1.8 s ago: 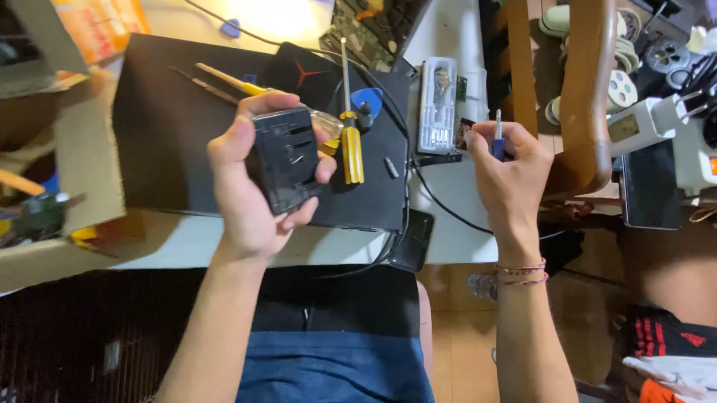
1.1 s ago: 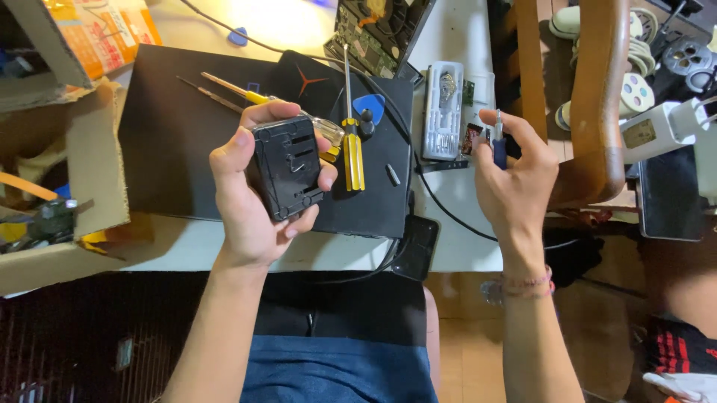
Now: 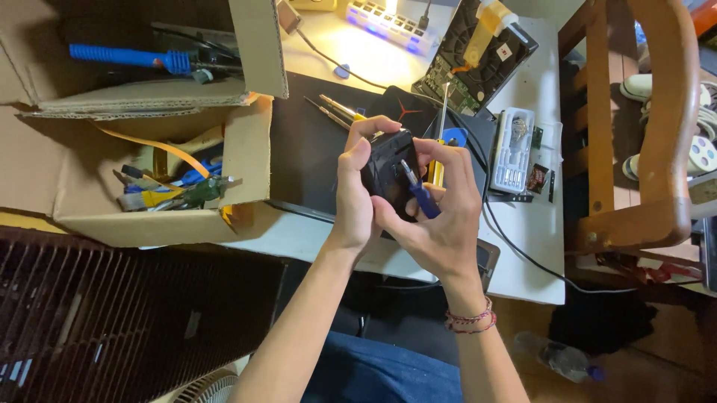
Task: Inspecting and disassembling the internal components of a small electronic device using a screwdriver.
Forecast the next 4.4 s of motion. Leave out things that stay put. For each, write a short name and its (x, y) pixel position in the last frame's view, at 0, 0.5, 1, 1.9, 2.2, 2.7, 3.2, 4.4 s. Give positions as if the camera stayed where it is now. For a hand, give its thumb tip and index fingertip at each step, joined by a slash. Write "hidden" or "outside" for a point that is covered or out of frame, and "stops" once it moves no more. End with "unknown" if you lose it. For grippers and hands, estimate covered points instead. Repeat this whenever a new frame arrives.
short blue-handled screwdriver: (420, 191) (425, 184) (429, 181) (440, 186) (429, 187) (445, 180) (454, 182) (425, 193)
left hand: (369, 144)/(395, 132) (383, 148)/(403, 135) (383, 152)/(408, 135) (350, 132)/(397, 124) (354, 134)/(400, 126) (358, 132)/(403, 127) (355, 133)/(400, 129) (377, 140)/(408, 132)
right hand: (378, 196)/(414, 146) (384, 202)/(423, 165) (387, 201)/(426, 166) (399, 183)/(405, 164) (403, 178)/(400, 167) (425, 170)/(428, 152) (420, 175)/(439, 149) (409, 175)/(414, 166)

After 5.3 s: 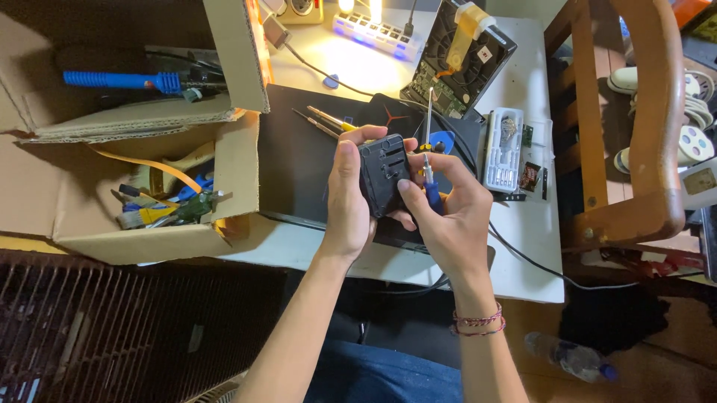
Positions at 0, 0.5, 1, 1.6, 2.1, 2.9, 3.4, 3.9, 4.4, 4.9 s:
small black plastic electronic device: (385, 175) (392, 170) (397, 170) (390, 176) (384, 176) (365, 178) (365, 183) (384, 176) (389, 173) (389, 173)
short blue-handled screwdriver: (430, 185) (440, 180) (439, 179) (435, 180) (428, 182) (420, 192) (426, 189) (442, 175) (445, 179) (438, 182)
left hand: (339, 142)/(387, 129) (368, 152)/(392, 130) (391, 164)/(397, 133) (392, 191)/(388, 141) (371, 176)/(380, 141) (359, 158)/(364, 136) (392, 176)/(375, 148) (373, 161)/(366, 149) (385, 160)/(383, 163) (394, 166)/(379, 163)
right hand: (400, 184)/(408, 156) (414, 176)/(417, 149) (405, 176)/(419, 144) (403, 177)/(417, 151) (393, 179)/(407, 157) (378, 195)/(387, 154) (381, 204)/(400, 149) (412, 176)/(428, 132) (410, 176)/(428, 134) (405, 180)/(432, 123)

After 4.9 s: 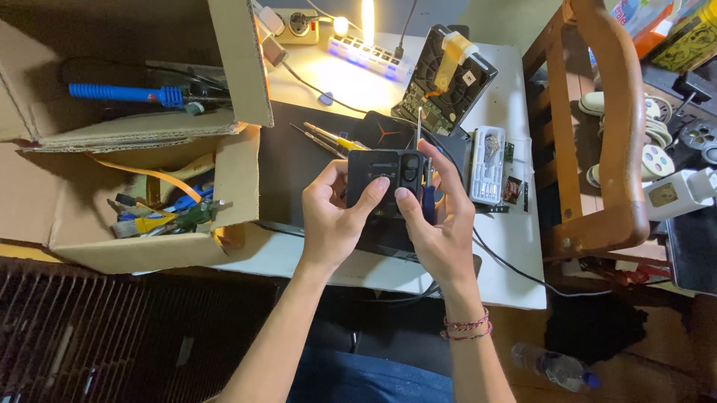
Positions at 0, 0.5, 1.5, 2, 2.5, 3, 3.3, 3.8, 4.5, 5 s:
small black plastic electronic device: (384, 184) (383, 185) (384, 201) (385, 195) (386, 191) stops
left hand: (389, 178)/(375, 175) (386, 180)/(371, 174) (393, 192)/(373, 189) (402, 187)/(384, 174) (394, 175)/(389, 149) (392, 175)/(385, 155) (398, 179)/(382, 155) (395, 174)/(383, 152) (380, 165)/(388, 151) (379, 167)/(384, 150)
right hand: (399, 191)/(423, 139) (392, 202)/(420, 154) (415, 188)/(417, 175) (415, 185)/(419, 174) (413, 185)/(419, 171) (410, 184)/(419, 173) (412, 179)/(421, 168) (410, 179)/(420, 170) (421, 177)/(426, 172) (420, 176)/(426, 174)

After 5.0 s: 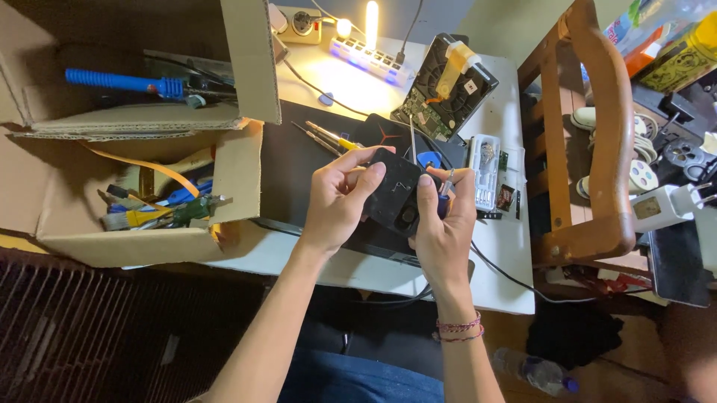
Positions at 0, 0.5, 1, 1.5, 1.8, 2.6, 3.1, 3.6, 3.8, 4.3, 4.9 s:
short blue-handled screwdriver: (445, 197) (443, 198) (442, 197) (441, 196) (439, 197) (434, 200) (435, 197) (434, 191) (435, 191) (445, 204) (441, 212)
left hand: (385, 169)/(390, 152) (379, 167)/(382, 141) (381, 168)/(383, 144) (378, 171)/(380, 148) (377, 166)/(383, 150) (369, 159)/(376, 140) (375, 163)/(381, 143) (366, 157)/(371, 138) (366, 158)/(370, 137) (365, 157)/(370, 139) (372, 162)/(375, 142)
right hand: (425, 180)/(430, 178) (425, 178)/(431, 175) (427, 181)/(429, 174) (424, 185)/(421, 176) (420, 190)/(414, 182) (379, 230)/(419, 154) (412, 246)/(408, 157) (403, 230)/(413, 150) (378, 236)/(429, 148) (403, 219)/(429, 157) (434, 214)/(428, 153)

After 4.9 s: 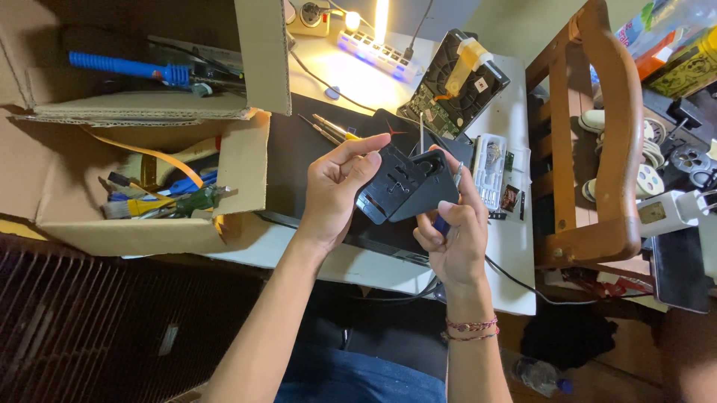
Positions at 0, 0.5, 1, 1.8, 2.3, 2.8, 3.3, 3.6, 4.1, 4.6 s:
small black plastic electronic device: (406, 184) (405, 184) (410, 191) (410, 183) (409, 183) (412, 179) (422, 178) (423, 182) stops
short blue-handled screwdriver: (448, 208) (448, 210) (455, 205) (464, 195) (463, 196) (464, 195) (468, 196) (465, 195) (468, 195) (480, 196)
left hand: (380, 156)/(384, 136) (377, 157)/(382, 138) (392, 167)/(395, 148) (418, 185)/(401, 152) (415, 181)/(405, 144) (409, 176)/(402, 174) (405, 170)/(404, 169) (406, 177)/(406, 177) (406, 173)/(406, 177) (401, 181)/(406, 166)
right hand: (442, 210)/(437, 149) (444, 209)/(440, 156) (446, 194)/(442, 157) (439, 181)/(447, 160) (437, 181)/(445, 164) (436, 177)/(445, 157) (445, 176)/(453, 157) (439, 179)/(448, 161) (441, 181)/(447, 162) (460, 172)/(465, 158)

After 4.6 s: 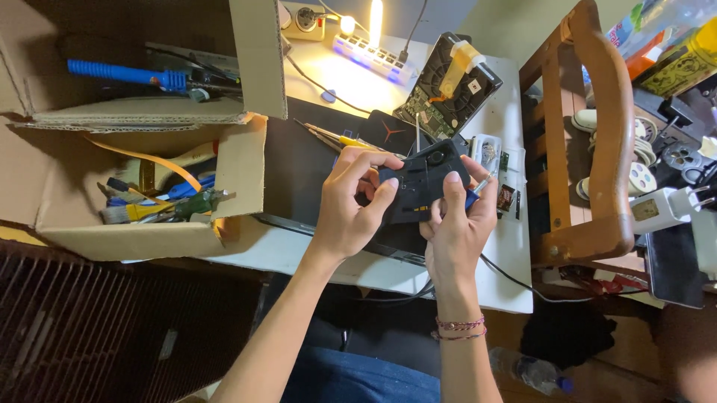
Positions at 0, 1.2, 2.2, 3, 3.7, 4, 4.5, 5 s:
small black plastic electronic device: (422, 182) (399, 181) (400, 175) (398, 174) (404, 182) (404, 183) (399, 178) (396, 177)
short blue-handled screwdriver: (474, 195) (455, 196) (456, 199) (453, 199) (460, 197) stops
left hand: (396, 181)/(401, 166) (386, 168)/(372, 144) (390, 165)/(381, 155) (386, 161)/(379, 153) (398, 176)/(388, 179) (394, 175)/(389, 181) (386, 167)/(379, 173) (386, 166)/(375, 166)
right hand: (454, 172)/(459, 157) (416, 194)/(437, 167) (409, 191)/(444, 174) (417, 188)/(445, 172) (427, 184)/(443, 178) (433, 182)/(441, 176) (435, 186)/(439, 179) (429, 184)/(435, 179)

